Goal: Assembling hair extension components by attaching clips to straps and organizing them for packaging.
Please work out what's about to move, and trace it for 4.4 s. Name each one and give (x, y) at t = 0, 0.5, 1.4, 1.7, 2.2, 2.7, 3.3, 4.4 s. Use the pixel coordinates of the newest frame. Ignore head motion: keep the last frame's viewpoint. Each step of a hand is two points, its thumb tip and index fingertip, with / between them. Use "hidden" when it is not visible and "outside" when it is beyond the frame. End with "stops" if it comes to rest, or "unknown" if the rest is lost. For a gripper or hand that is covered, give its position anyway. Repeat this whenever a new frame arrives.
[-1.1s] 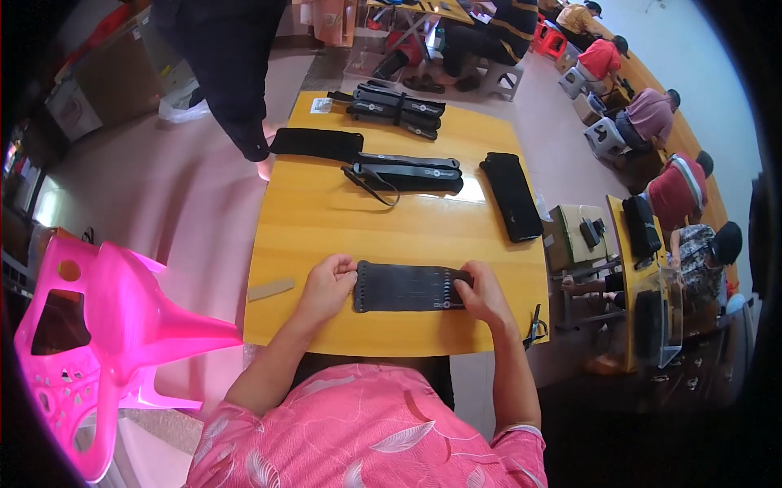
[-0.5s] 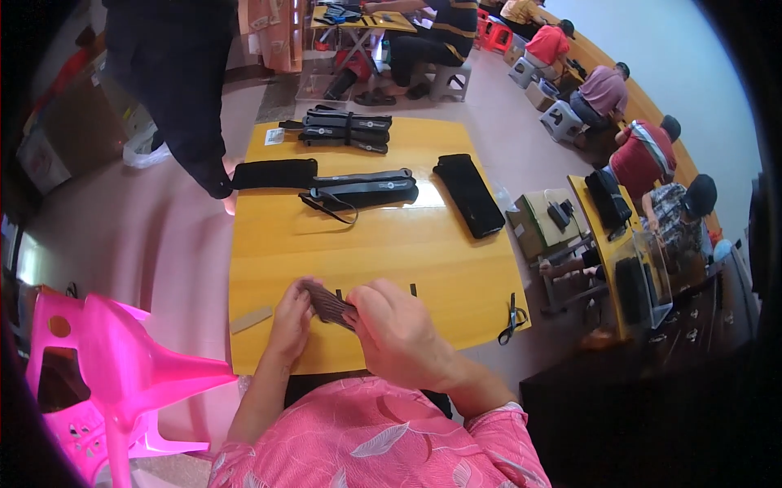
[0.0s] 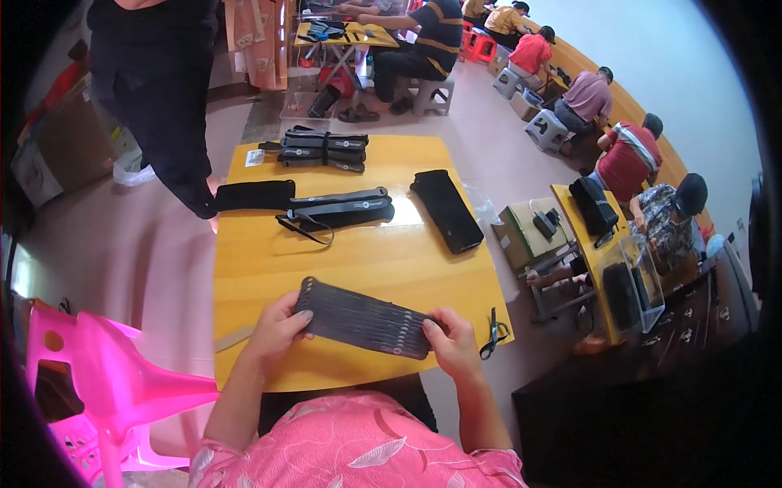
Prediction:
fanned stack of dark grey straps: (364, 320) (453, 215) (448, 208) stops
left hand: (310, 312)/(318, 302) (412, 182)/(419, 178) (413, 176)/(418, 172) (415, 177)/(418, 173) (410, 174)/(414, 169) (355, 254)/(354, 243) (303, 228)/(300, 220) (317, 230)/(315, 217)
right hand: (428, 323)/(426, 320) (493, 246)/(490, 247) (482, 232)/(479, 236) (482, 233)/(480, 237) (480, 235)/(480, 242) (416, 240)/(415, 228) (304, 205)/(305, 194) (328, 183)/(327, 192)

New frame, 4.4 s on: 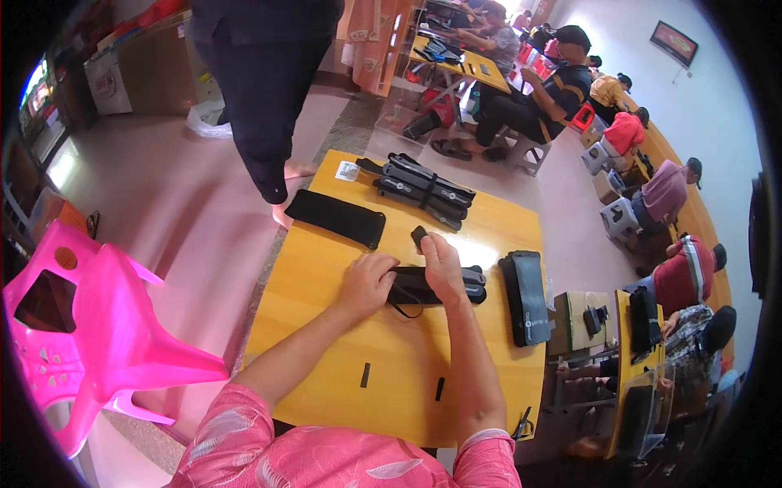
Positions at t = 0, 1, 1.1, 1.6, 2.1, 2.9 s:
single black strap: (425, 246) (524, 384) (486, 413) (411, 432) (380, 423) (352, 431)
left hand: (399, 280)/(401, 266) (421, 281)/(430, 259) (433, 277)/(441, 251) (403, 228)/(440, 237) (383, 393)/(392, 372) (321, 376)/(325, 361)
right hand: (429, 238)/(422, 244) (580, 371)/(565, 345) (522, 398)/(506, 381) (436, 413)/(419, 398) (384, 398)/(376, 380) (378, 433)/(373, 412)

